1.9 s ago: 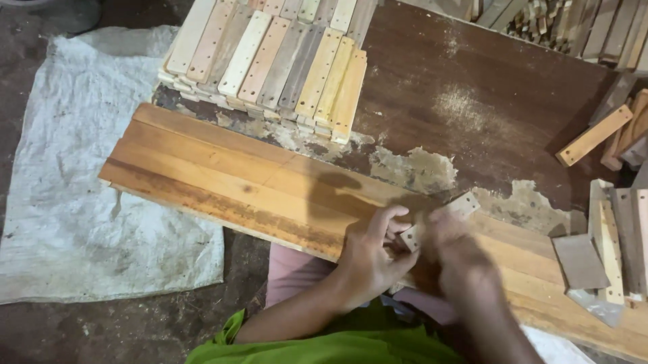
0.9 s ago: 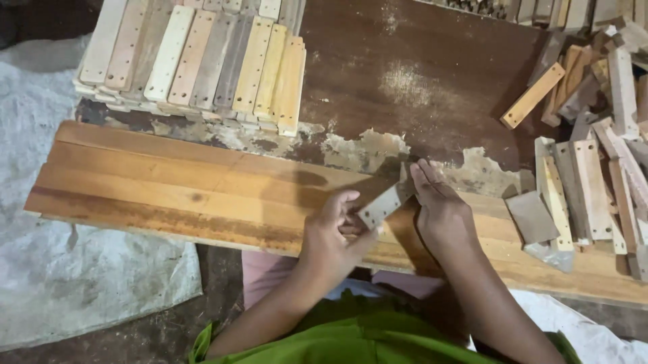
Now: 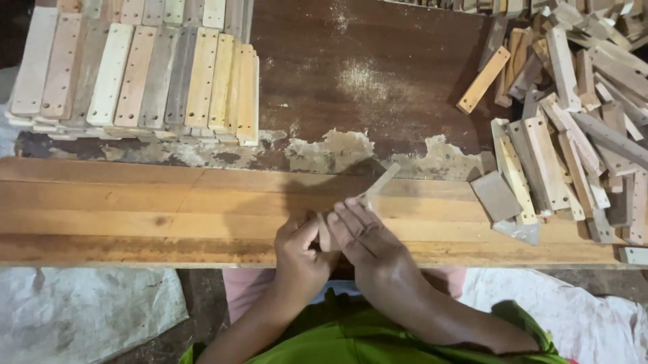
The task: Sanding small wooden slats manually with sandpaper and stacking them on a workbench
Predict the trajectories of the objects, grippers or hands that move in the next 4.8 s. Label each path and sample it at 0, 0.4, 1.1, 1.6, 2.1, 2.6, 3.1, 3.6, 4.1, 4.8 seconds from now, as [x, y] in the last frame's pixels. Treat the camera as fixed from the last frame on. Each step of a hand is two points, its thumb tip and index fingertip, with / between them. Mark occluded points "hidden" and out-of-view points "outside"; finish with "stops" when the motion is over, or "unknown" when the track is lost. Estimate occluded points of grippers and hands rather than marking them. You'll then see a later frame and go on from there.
grey wooden slat with holes: [364, 197] [367, 194] [368, 201] [373, 199] [365, 198] [360, 203] [360, 214] [377, 205] [376, 197] [356, 200]
small piece of sandpaper: [329, 231] [329, 230] [330, 234] [338, 233] [362, 192] [392, 175] [395, 179] [330, 247] [336, 236] [393, 163]
left hand: [333, 223]/[328, 237] [336, 231]/[332, 220] [340, 235]/[314, 189] [346, 230]/[318, 188] [350, 240]/[321, 192] [346, 233]/[343, 217] [350, 228]/[345, 220] [345, 231]/[339, 230] [343, 232]/[340, 232] [342, 226]/[336, 217]
right hand: [377, 240]/[332, 216] [374, 231]/[340, 202] [374, 243]/[345, 214] [369, 240]/[346, 215] [372, 239]/[355, 200] [416, 188]/[395, 162] [415, 190]/[402, 166] [359, 255]/[347, 221] [372, 239]/[346, 214] [415, 174]/[401, 152]

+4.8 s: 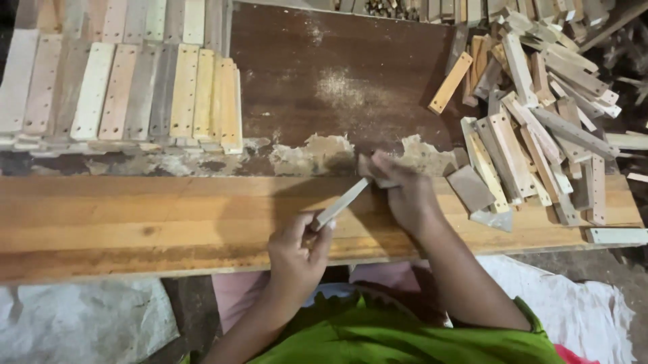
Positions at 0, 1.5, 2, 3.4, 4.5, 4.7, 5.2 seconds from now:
grey wooden slat with holes: [341, 203] [71, 92] stops
orange wooden slat with holes: [451, 83] [451, 83] [451, 84] [352, 200] [348, 195] [344, 201] [345, 201]
small piece of sandpaper: [374, 168] hidden [441, 104] [354, 185] [351, 182] [351, 178] [360, 169]
left hand: [328, 227]/[323, 219] [82, 120]/[29, 108] [374, 201]/[365, 168] [339, 230]/[325, 207] [331, 222]/[317, 203] [335, 229]/[311, 206] [336, 229]/[305, 196]
right hand: [395, 177]/[380, 156] [134, 51]/[160, 13] [449, 98]/[469, 85] [377, 223]/[346, 194] [363, 202]/[348, 183] [362, 200]/[349, 175] [371, 152]/[347, 180]

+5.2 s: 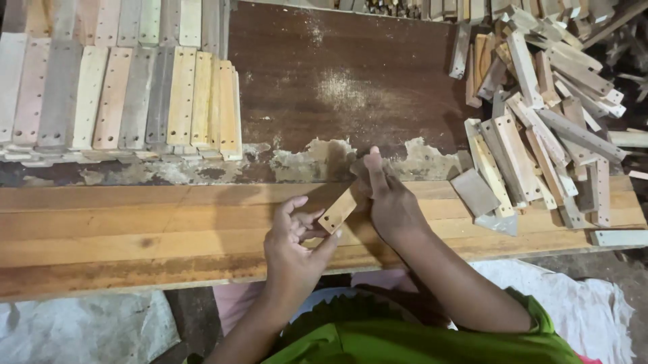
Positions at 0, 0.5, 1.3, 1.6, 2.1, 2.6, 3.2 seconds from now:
small piece of sandpaper: [362, 170] [365, 173] [356, 172] [368, 163] [370, 163] [343, 187] [371, 174]
left hand: [339, 232]/[306, 198] [337, 232]/[305, 198] [333, 226]/[331, 219] [332, 225]/[332, 216] [335, 228]/[335, 209] [330, 232]/[328, 221] [343, 236]/[315, 201]
right hand: [374, 153]/[349, 180] [375, 201]/[372, 164] [366, 223]/[352, 186] [381, 191]/[369, 166] [383, 194]/[366, 162] [347, 228]/[343, 184] [384, 219]/[364, 181]

